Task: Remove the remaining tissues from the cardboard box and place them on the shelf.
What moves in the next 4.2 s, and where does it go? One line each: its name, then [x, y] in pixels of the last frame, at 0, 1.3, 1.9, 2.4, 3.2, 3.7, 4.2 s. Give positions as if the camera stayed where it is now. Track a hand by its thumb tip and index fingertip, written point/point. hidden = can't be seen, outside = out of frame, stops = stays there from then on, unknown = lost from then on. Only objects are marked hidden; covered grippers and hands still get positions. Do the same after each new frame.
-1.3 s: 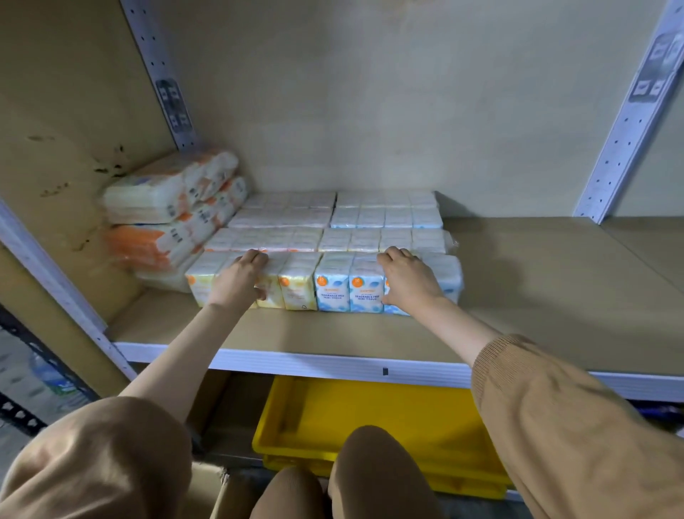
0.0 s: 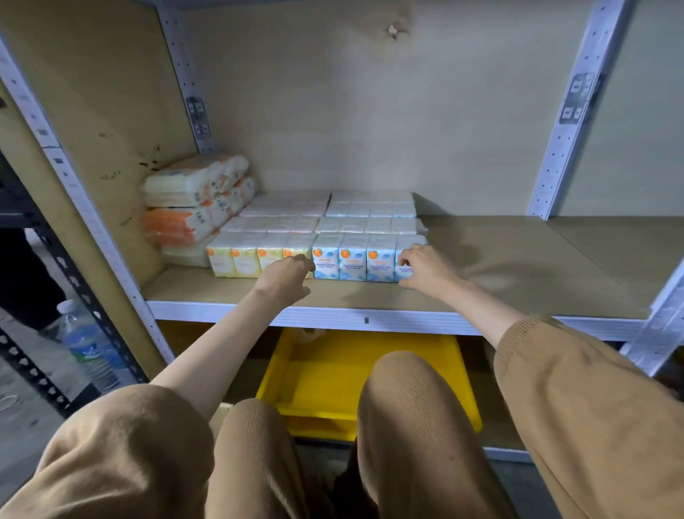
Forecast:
small blue tissue pack: hidden [413, 476] [408, 494] [420, 463] [484, 347] [474, 272] [470, 275]
small blue tissue pack: hidden [435, 476] [432, 499] [447, 476] [526, 356] [519, 279] [505, 281]
left hand: [306, 283]/[312, 260] [398, 460]/[394, 457] [403, 503]/[395, 502] [411, 474]/[414, 465] [475, 347]/[460, 340] [468, 274]/[459, 275] [472, 285]/[472, 267]
right hand: [404, 277]/[400, 261] [444, 469]/[453, 479] [437, 506]/[438, 503] [456, 488]/[460, 485] [540, 370]/[546, 359] [529, 284]/[536, 282] [505, 294]/[502, 277]

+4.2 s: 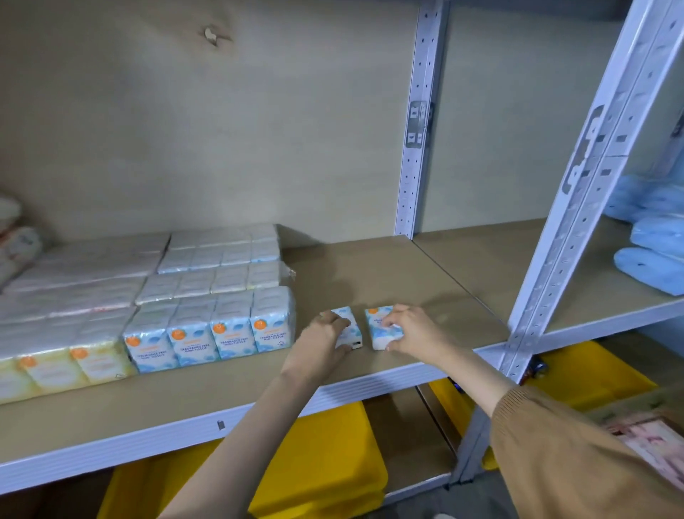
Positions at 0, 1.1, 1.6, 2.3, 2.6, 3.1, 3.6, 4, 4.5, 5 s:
small blue tissue pack: [346, 326] [329, 311] stops
small blue tissue pack: [383, 325] [360, 309] stops
small blue tissue pack: outside outside outside outside outside outside [354, 447] [341, 359] [338, 348] [341, 347]
small blue tissue pack: outside outside outside outside outside outside [396, 438] [388, 351] [377, 342] [375, 341]
left hand: [349, 340]/[347, 315] [335, 332]/[340, 313] [353, 499]/[358, 465] outside outside outside [347, 442]/[329, 432] [334, 357]/[327, 361] [335, 343]/[325, 355] [343, 367]/[342, 339]
right hand: [384, 342]/[380, 319] [371, 326]/[360, 307] [382, 491]/[377, 464] outside outside outside [398, 438]/[400, 426] [395, 353]/[394, 344] [378, 336]/[388, 329] [373, 356]/[366, 327]

